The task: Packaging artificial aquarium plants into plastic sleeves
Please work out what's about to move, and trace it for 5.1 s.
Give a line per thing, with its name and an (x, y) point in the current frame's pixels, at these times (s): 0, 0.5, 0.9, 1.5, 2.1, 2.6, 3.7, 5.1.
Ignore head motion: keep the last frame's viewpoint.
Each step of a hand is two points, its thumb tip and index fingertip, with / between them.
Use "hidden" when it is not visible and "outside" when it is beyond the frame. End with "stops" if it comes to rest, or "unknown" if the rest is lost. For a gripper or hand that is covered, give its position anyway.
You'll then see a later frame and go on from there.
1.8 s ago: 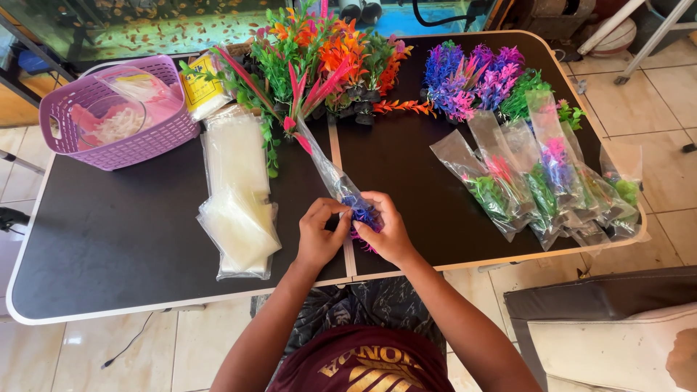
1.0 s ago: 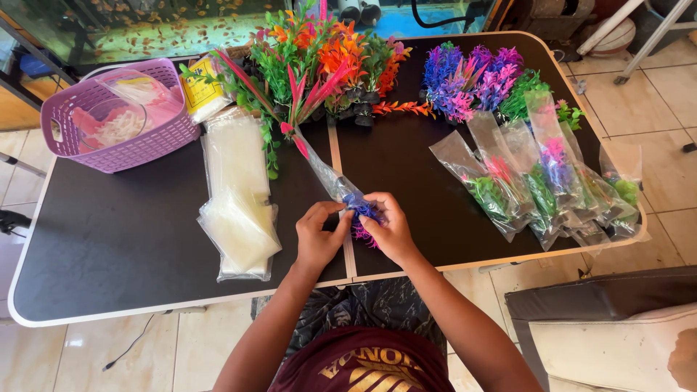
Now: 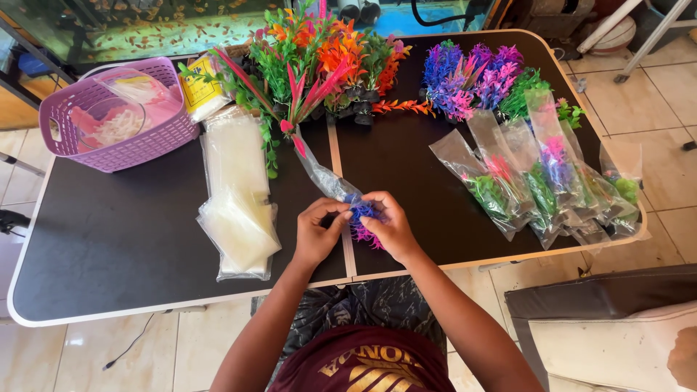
clear plastic sleeve: (325, 177) (327, 173) (323, 175) (323, 172) (323, 173) (322, 176) (333, 176) (336, 169)

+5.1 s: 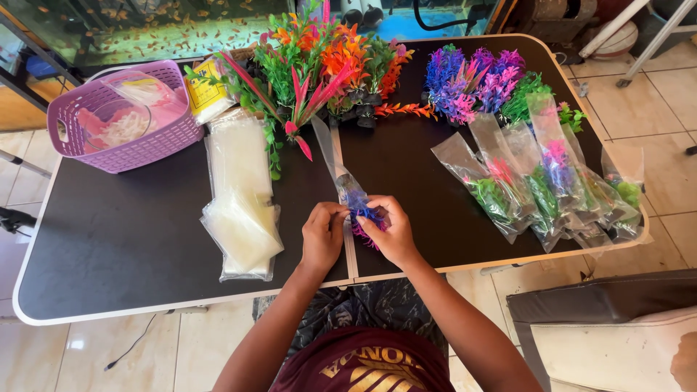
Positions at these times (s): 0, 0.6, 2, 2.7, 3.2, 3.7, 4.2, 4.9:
clear plastic sleeve: (339, 172) (334, 174) (349, 167) (320, 173) (321, 177) (321, 177) (329, 172) (330, 169)
left hand: (345, 209)/(343, 210) (341, 213)/(338, 212) (348, 211)/(352, 205) (352, 212)/(347, 205) (351, 215)/(348, 207) (352, 214)/(350, 210) (359, 217)/(356, 217) (354, 215)/(356, 210)
right hand: (359, 218)/(370, 207) (357, 225)/(367, 208) (371, 206)/(383, 202) (369, 211)/(367, 193) (359, 226)/(368, 193) (360, 218)/(369, 195) (366, 213)/(375, 199) (371, 205)/(374, 200)

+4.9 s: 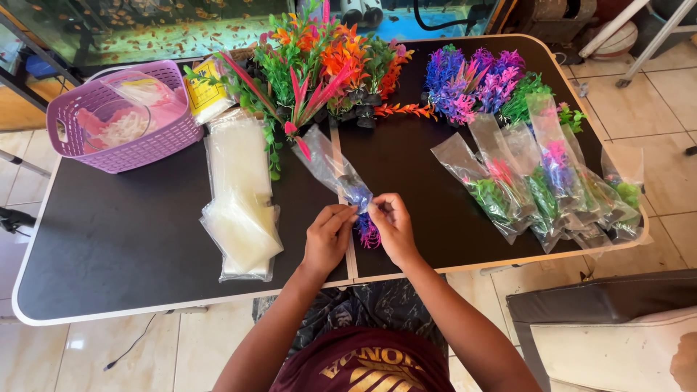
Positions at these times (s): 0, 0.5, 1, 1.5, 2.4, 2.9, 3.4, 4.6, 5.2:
clear plastic sleeve: (331, 170) (323, 177) (329, 169) (325, 171) (332, 169) (340, 164) (341, 161) (339, 168) (350, 156)
left hand: (354, 215)/(356, 210) (356, 218)/(352, 216) (352, 216)/(350, 213) (348, 215)/(348, 213) (355, 220)/(361, 214) (348, 216)/(350, 210) (347, 212)/(344, 209) (350, 214)/(349, 213) (355, 216)/(343, 206)
right hand: (372, 205)/(375, 201) (364, 214)/(366, 204) (361, 220)/(373, 201) (356, 226)/(367, 202) (366, 214)/(376, 201) (364, 223)/(372, 207) (356, 224)/(369, 200) (361, 220)/(360, 201) (361, 219)/(356, 207)

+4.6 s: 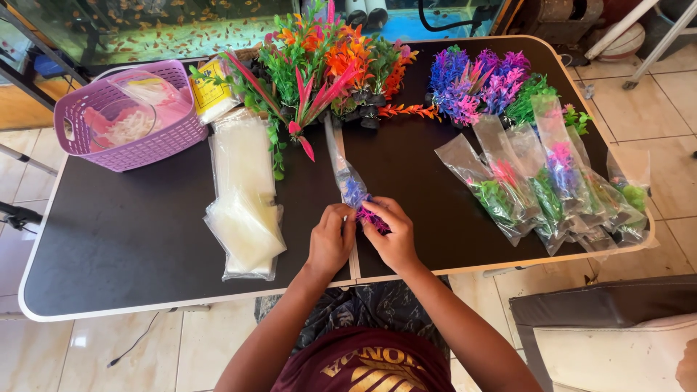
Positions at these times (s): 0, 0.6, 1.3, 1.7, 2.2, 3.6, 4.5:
clear plastic sleeve: (342, 168) (352, 155) (370, 163) (372, 157) (374, 158) (384, 168) (382, 166)
left hand: (352, 214)/(351, 213) (357, 215)/(345, 206) (353, 213)/(336, 203) (357, 218)/(344, 206) (358, 223)/(348, 210) (338, 205)/(338, 205) (360, 226)/(348, 185)

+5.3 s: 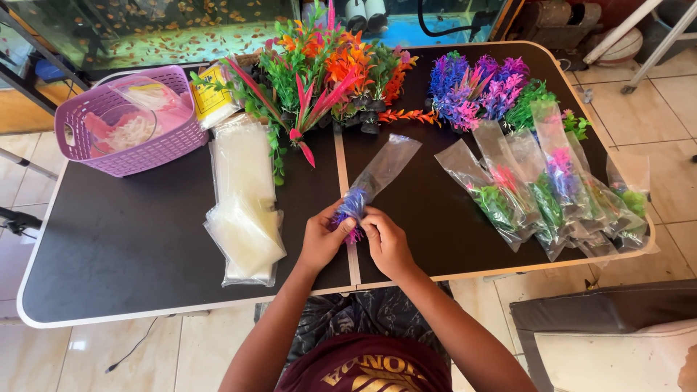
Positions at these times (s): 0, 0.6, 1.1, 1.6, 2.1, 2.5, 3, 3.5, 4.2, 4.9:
blue and pink artificial plant: (351, 210) (348, 210) (357, 206) (358, 209) (357, 208) (363, 205) (364, 203) (360, 206) (363, 200) (341, 218)
clear plastic sleeve: (377, 174) (356, 172) (343, 170) (337, 173) (336, 175) (344, 173) (346, 173) (346, 167) (354, 169) (318, 169)
left hand: (356, 218)/(347, 196) (364, 231)/(338, 195) (339, 221)/(350, 208) (355, 223)/(350, 213) (351, 220)/(349, 218) (354, 219)/(352, 221) (353, 219)/(353, 219) (354, 218)/(349, 213) (357, 221)/(356, 221) (331, 204)/(333, 197)
right hand: (365, 224)/(363, 225) (368, 227)/(362, 201) (364, 223)/(373, 190) (360, 225)/(369, 206) (353, 235)/(366, 206) (364, 222)/(372, 203) (363, 221)/(371, 210) (359, 224)/(369, 210) (368, 219)/(367, 213) (347, 235)/(345, 236)

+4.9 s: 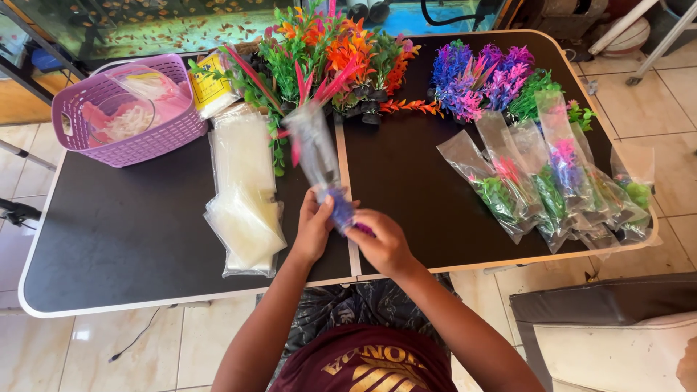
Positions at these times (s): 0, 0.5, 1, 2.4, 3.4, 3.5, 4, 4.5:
blue and pink artificial plant: (342, 211) (338, 218) (339, 220) (337, 208) (344, 197) (345, 194) (347, 190) (350, 192)
clear plastic sleeve: (318, 161) (319, 162) (333, 169) (327, 173) (335, 175) (338, 175) (345, 170) (339, 170)
left hand: (332, 197)/(333, 189) (328, 194)/(333, 186) (332, 198)/(342, 194) (356, 222)/(335, 193) (355, 224)/(329, 180) (354, 221)/(330, 180) (353, 214)/(336, 186) (341, 206)/(344, 196)
right hand: (348, 228)/(346, 229) (354, 224)/(350, 218) (350, 227)/(348, 225) (348, 227)/(351, 223) (359, 214)/(359, 216) (359, 215)/(357, 217) (359, 214)/(358, 216) (358, 214)/(361, 204)

